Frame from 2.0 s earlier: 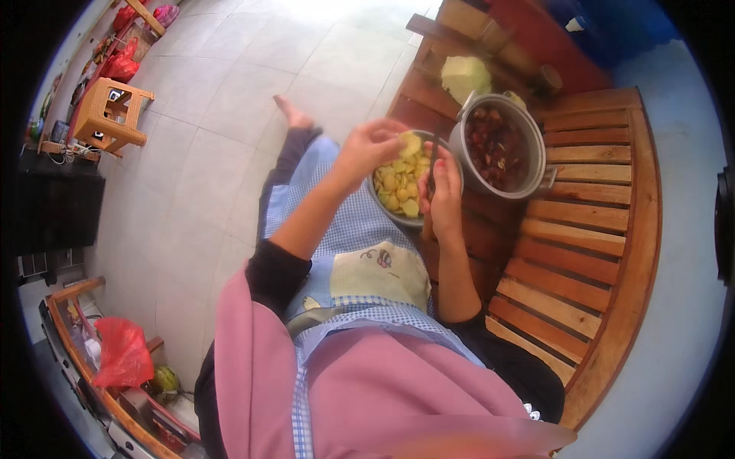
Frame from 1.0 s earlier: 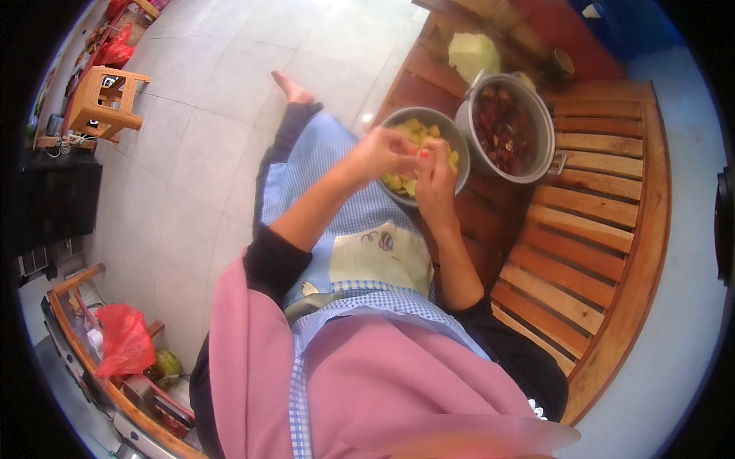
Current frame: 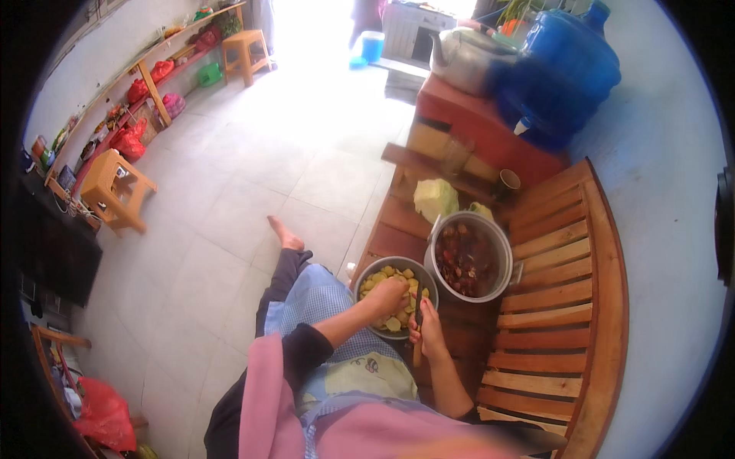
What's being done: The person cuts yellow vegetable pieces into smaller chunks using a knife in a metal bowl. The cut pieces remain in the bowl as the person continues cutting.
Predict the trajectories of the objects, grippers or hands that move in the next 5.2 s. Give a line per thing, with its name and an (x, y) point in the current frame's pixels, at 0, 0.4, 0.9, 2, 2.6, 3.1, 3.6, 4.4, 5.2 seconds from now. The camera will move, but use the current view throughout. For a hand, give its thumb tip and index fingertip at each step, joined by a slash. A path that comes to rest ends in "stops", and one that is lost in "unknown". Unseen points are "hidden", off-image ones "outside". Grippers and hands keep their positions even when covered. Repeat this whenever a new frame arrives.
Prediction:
knife with wooden handle: (418, 325) (397, 307) (399, 303) (419, 324) (422, 324) (404, 313) (398, 321) (420, 330) hidden
left hand: (405, 294)/(402, 293) (384, 281)/(384, 279) (387, 279)/(387, 277) (386, 278)/(387, 278) (402, 289)/(405, 279) (392, 291)/(390, 284) (390, 303)/(387, 300) (404, 289)/(401, 281) (397, 304)/(393, 305)
right hand: (423, 302)/(414, 295) (395, 289)/(393, 274) (401, 290)/(400, 264) (425, 299)/(412, 295) (428, 298)/(412, 297) (408, 300)/(404, 284) (398, 305)/(395, 292) (427, 305)/(420, 297) (400, 310)/(399, 300)

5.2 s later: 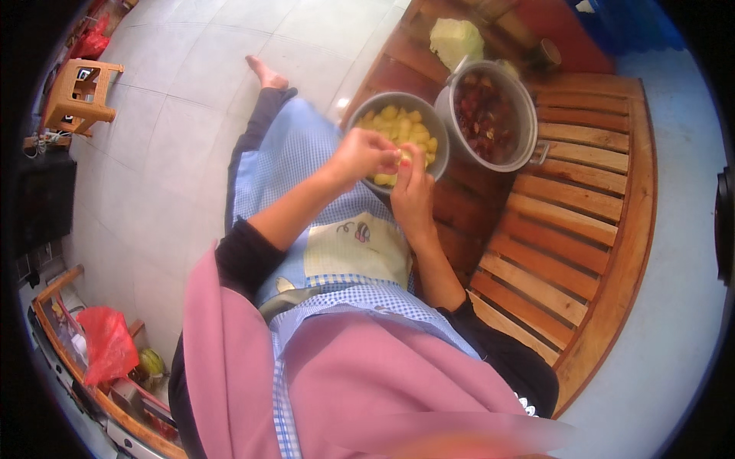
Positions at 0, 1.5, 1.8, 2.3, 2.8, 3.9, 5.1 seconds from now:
knife with wooden handle: hidden (398, 179) (406, 183) (417, 189) (420, 180) (415, 165) (421, 178)
left hand: (399, 152)/(395, 153) (390, 152)/(386, 148) (396, 167)/(392, 165) (394, 136)/(402, 125) (388, 143)/(388, 137) (402, 172)/(405, 164) (381, 141)/(382, 133)
right hand: (404, 160)/(403, 148) (401, 161)/(399, 135) (400, 165)/(398, 159) (432, 151)/(421, 145) (430, 150)/(415, 144) (418, 156)/(413, 151) (432, 149)/(415, 141)

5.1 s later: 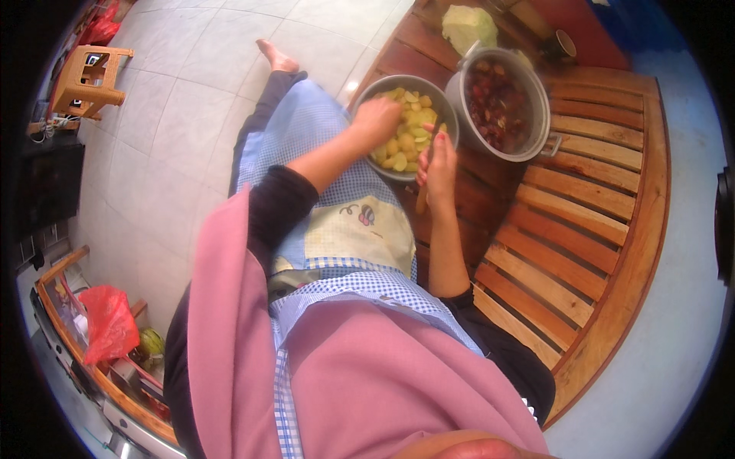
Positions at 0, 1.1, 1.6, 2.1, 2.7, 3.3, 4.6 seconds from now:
knife with wooden handle: (428, 164) (414, 153) (435, 158) (412, 151) (421, 156) (429, 161) hidden
left hand: (389, 125)/(392, 117) (410, 145)/(407, 142) (404, 153)/(406, 143) (401, 125)/(398, 117) (407, 139)/(404, 137) (402, 123)/(405, 112) (406, 143)/(402, 140)
right hand: (441, 135)/(425, 126) (416, 138)/(414, 131) (447, 133)/(438, 125) (418, 141)/(416, 123) (417, 139)/(414, 128) (445, 127)/(424, 131) (410, 140)/(409, 134)

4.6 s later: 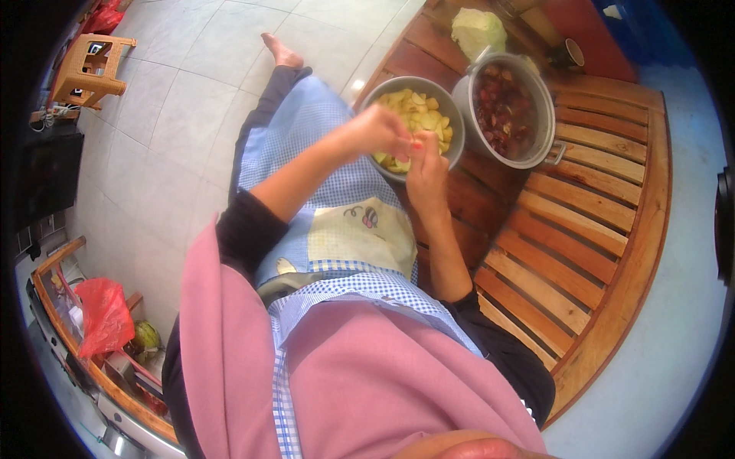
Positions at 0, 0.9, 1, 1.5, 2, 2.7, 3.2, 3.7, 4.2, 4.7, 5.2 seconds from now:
knife with wooden handle: hidden (429, 165) (429, 165) (413, 144) (420, 153) (428, 164) (411, 151) (422, 156) (433, 161) stops
yellow vegetable piece: hidden hidden hidden (408, 124) (419, 137) hidden hidden hidden hidden hidden hidden
yellow vegetable piece: hidden hidden hidden hidden hidden hidden (403, 132) (412, 136) (426, 143) hidden hidden
left hand: (412, 145)/(408, 142) (380, 138)/(380, 138) (379, 138)/(379, 138) (404, 120)/(402, 116) (414, 145)/(411, 142) (386, 136)/(386, 138) (403, 128)/(399, 123) (408, 135)/(405, 133) (422, 145)/(419, 141) (398, 151)/(391, 140) (398, 138)/(399, 132)
right hand: (416, 143)/(415, 136) (441, 134)/(422, 130) (442, 134)/(422, 130) (422, 139)/(416, 118) (419, 141)/(416, 132) (440, 137)/(428, 124) (419, 139)/(413, 120) (417, 144)/(416, 126) (448, 129)/(426, 137) (445, 130)/(427, 125) (445, 139)/(426, 131)

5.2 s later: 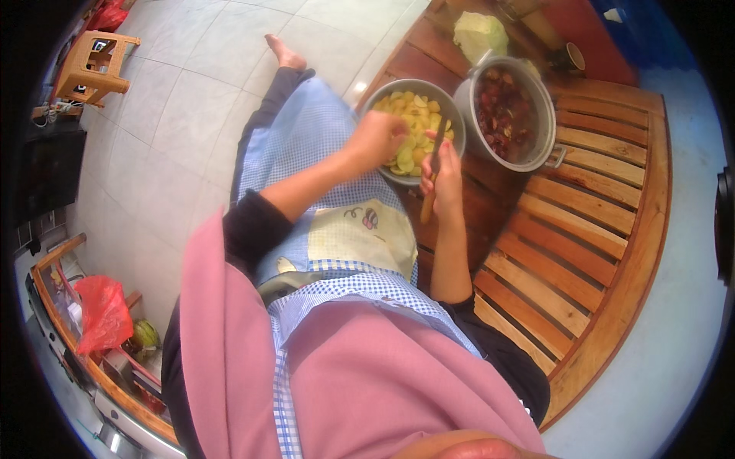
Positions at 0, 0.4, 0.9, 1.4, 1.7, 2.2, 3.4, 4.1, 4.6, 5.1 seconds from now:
knife with wooden handle: (434, 168) (416, 152) (428, 158) (438, 164) (453, 163) (446, 163) (422, 135) (445, 162) (439, 164) (422, 158)
left hand: (399, 140)/(400, 134) (407, 135)/(403, 126) (411, 143)/(407, 138) (409, 133)/(413, 121) (416, 158)/(418, 153) (412, 131)/(411, 126) (414, 152)/(413, 151) (404, 158)/(406, 159) (412, 130)/(413, 122) (414, 131)/(410, 129)
right hand: (446, 141)/(427, 133) (426, 145)/(420, 121) (423, 148)/(420, 133) (453, 134)/(441, 124) (468, 141)/(448, 132) (455, 138)/(436, 131) (424, 138)/(420, 133) (462, 136)/(441, 129) (449, 136)/(432, 129) (424, 144)/(423, 123)

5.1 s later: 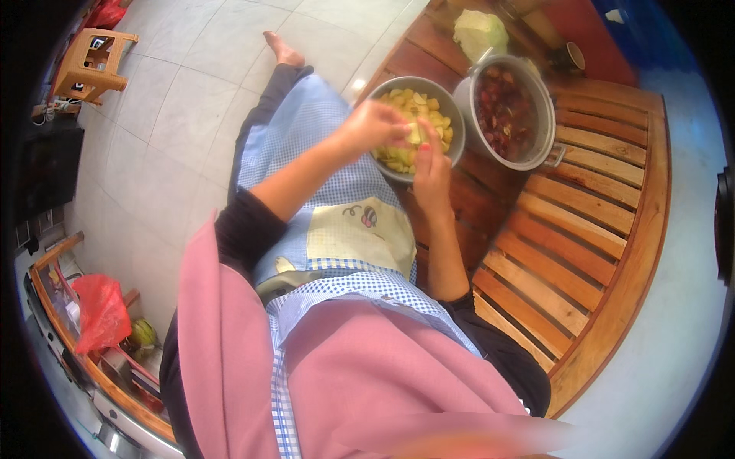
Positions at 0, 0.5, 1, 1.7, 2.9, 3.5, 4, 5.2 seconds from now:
knife with wooden handle: (420, 156) (427, 145) (455, 158) (434, 161) hidden (429, 168) (439, 171) (416, 151)
yellow vegetable piece: (413, 133) (420, 148) hidden hidden hidden hidden hidden hidden
left hand: (412, 128)/(409, 127) (418, 145)/(416, 146) (405, 151)/(407, 150) (412, 124)/(406, 116) (404, 159)/(402, 157) (397, 122)/(407, 108) (392, 154)/(394, 151) (408, 130)/(404, 126)
right hand: (423, 142)/(422, 120) (437, 129)/(424, 135) (468, 131)/(449, 123) (445, 135)/(429, 128) (413, 149)/(410, 145) (446, 137)/(429, 134) (461, 144)/(435, 136) (422, 143)/(420, 115)

